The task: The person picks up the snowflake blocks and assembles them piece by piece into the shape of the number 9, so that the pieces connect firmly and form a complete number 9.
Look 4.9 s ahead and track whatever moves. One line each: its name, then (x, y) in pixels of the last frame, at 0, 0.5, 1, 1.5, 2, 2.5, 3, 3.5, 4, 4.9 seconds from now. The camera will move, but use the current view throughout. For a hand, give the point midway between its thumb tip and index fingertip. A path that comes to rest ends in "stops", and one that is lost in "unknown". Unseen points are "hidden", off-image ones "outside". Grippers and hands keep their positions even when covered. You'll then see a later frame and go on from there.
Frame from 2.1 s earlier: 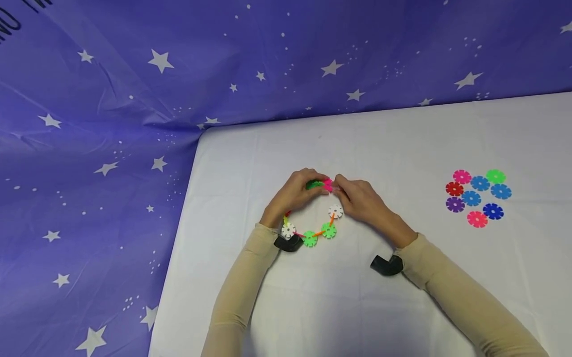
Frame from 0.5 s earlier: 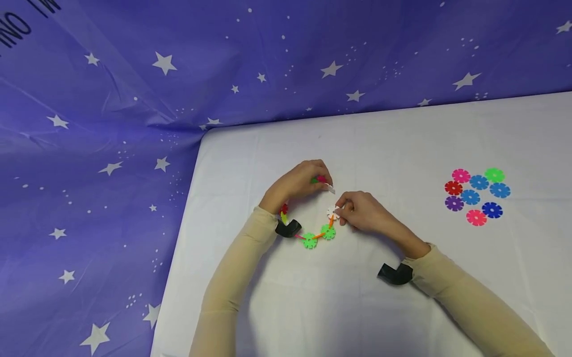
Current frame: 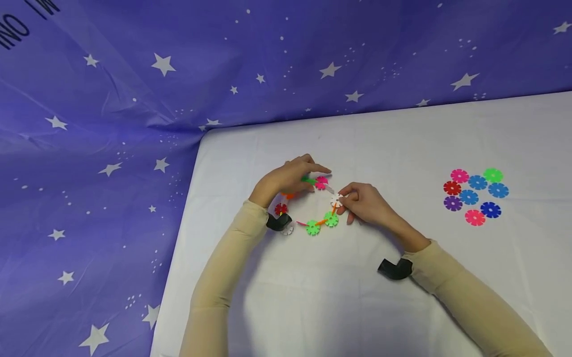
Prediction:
ring of multicolored snowflake blocks: (309, 205) (319, 212) (317, 213) (318, 213) (318, 214) (319, 214) (320, 213) (320, 213) (319, 213) (325, 199)
left hand: (322, 183) (315, 188) (323, 187) (325, 189) (324, 191) (326, 192) (326, 192) (327, 190) (306, 212) (324, 228)
right hand: (339, 199) (341, 191) (336, 195) (337, 195) (335, 196) (334, 196) (333, 195) (334, 193) (338, 206) (336, 222)

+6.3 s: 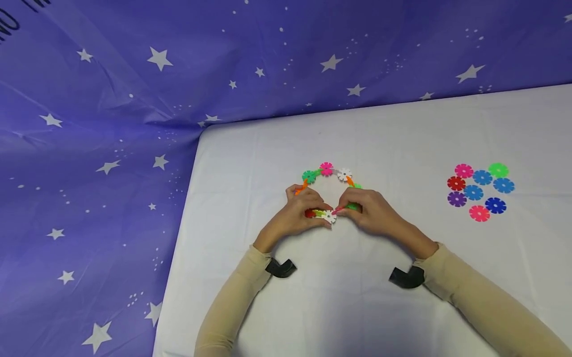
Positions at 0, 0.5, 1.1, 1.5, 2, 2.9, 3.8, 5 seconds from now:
ring of multicolored snowflake blocks: (328, 193) (328, 194) (328, 194) (327, 194) (326, 195) (330, 196) (333, 206) (342, 204)
left hand: (330, 220) (328, 220) (328, 221) (330, 222) (329, 220) (313, 184) (315, 197) (314, 194)
right hand: (338, 215) (338, 215) (338, 216) (337, 217) (342, 214) (356, 185) (355, 205) (360, 204)

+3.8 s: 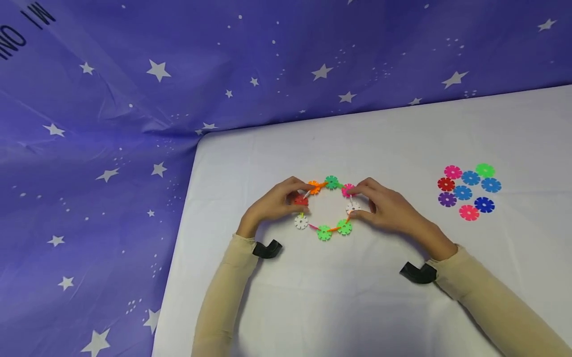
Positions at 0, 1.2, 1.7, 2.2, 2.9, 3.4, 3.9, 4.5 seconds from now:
right hand: (349, 207) (354, 206) (324, 185) (313, 197) stops

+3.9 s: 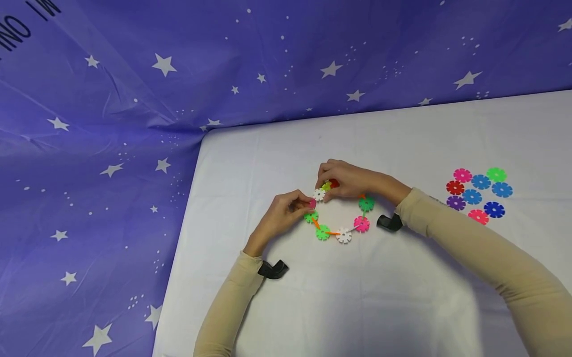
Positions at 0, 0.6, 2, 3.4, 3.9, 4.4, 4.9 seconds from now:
hot pink snowflake block: (462, 175) (462, 175) hidden (470, 171) (388, 182) (371, 186) (370, 187)
left hand: (311, 208) (312, 209) (317, 202) (356, 194) stops
right hand: (318, 197) (319, 201) (405, 170) (470, 173) (389, 186) (370, 189) (369, 189)

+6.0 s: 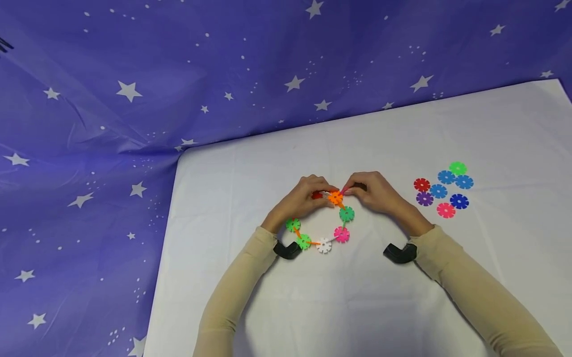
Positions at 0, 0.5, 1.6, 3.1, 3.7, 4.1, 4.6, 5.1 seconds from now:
red snowflake block: (422, 184) (422, 184) (409, 179) (360, 190) stops
right hand: (343, 192) (345, 191) (405, 178) (359, 189) (356, 191) stops

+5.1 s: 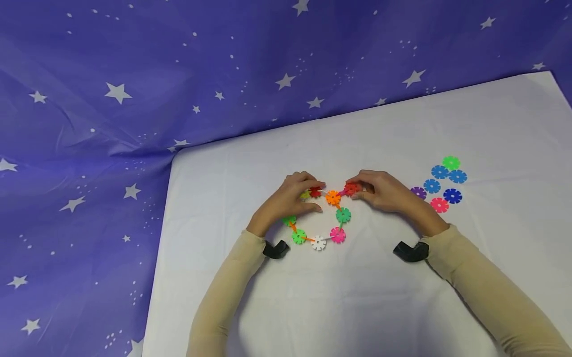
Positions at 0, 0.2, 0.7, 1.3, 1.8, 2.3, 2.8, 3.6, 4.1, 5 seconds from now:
ring of multicolored snowflake blocks: (317, 217) (314, 213) (312, 207) (316, 206) (309, 203) (302, 200) stops
hot pink snowflake block: (343, 193) (341, 192) (341, 188) (347, 194) (339, 189) (329, 184) stops
red snowflake block: (352, 189) (351, 188) (351, 184) (356, 193) (348, 188) (338, 183) stops
purple snowflake block: (417, 193) (417, 193) (417, 193) (417, 193) (417, 193) (418, 194) (419, 194) (357, 178) (349, 180) (349, 180)
left hand: (324, 198) (310, 194) (310, 187) (326, 193) (302, 181) (313, 182) (338, 185) stops
right hand: (349, 192) (347, 191) (347, 187) (387, 178) (350, 191) (380, 183) (416, 197) (358, 178) (351, 180) (350, 178)

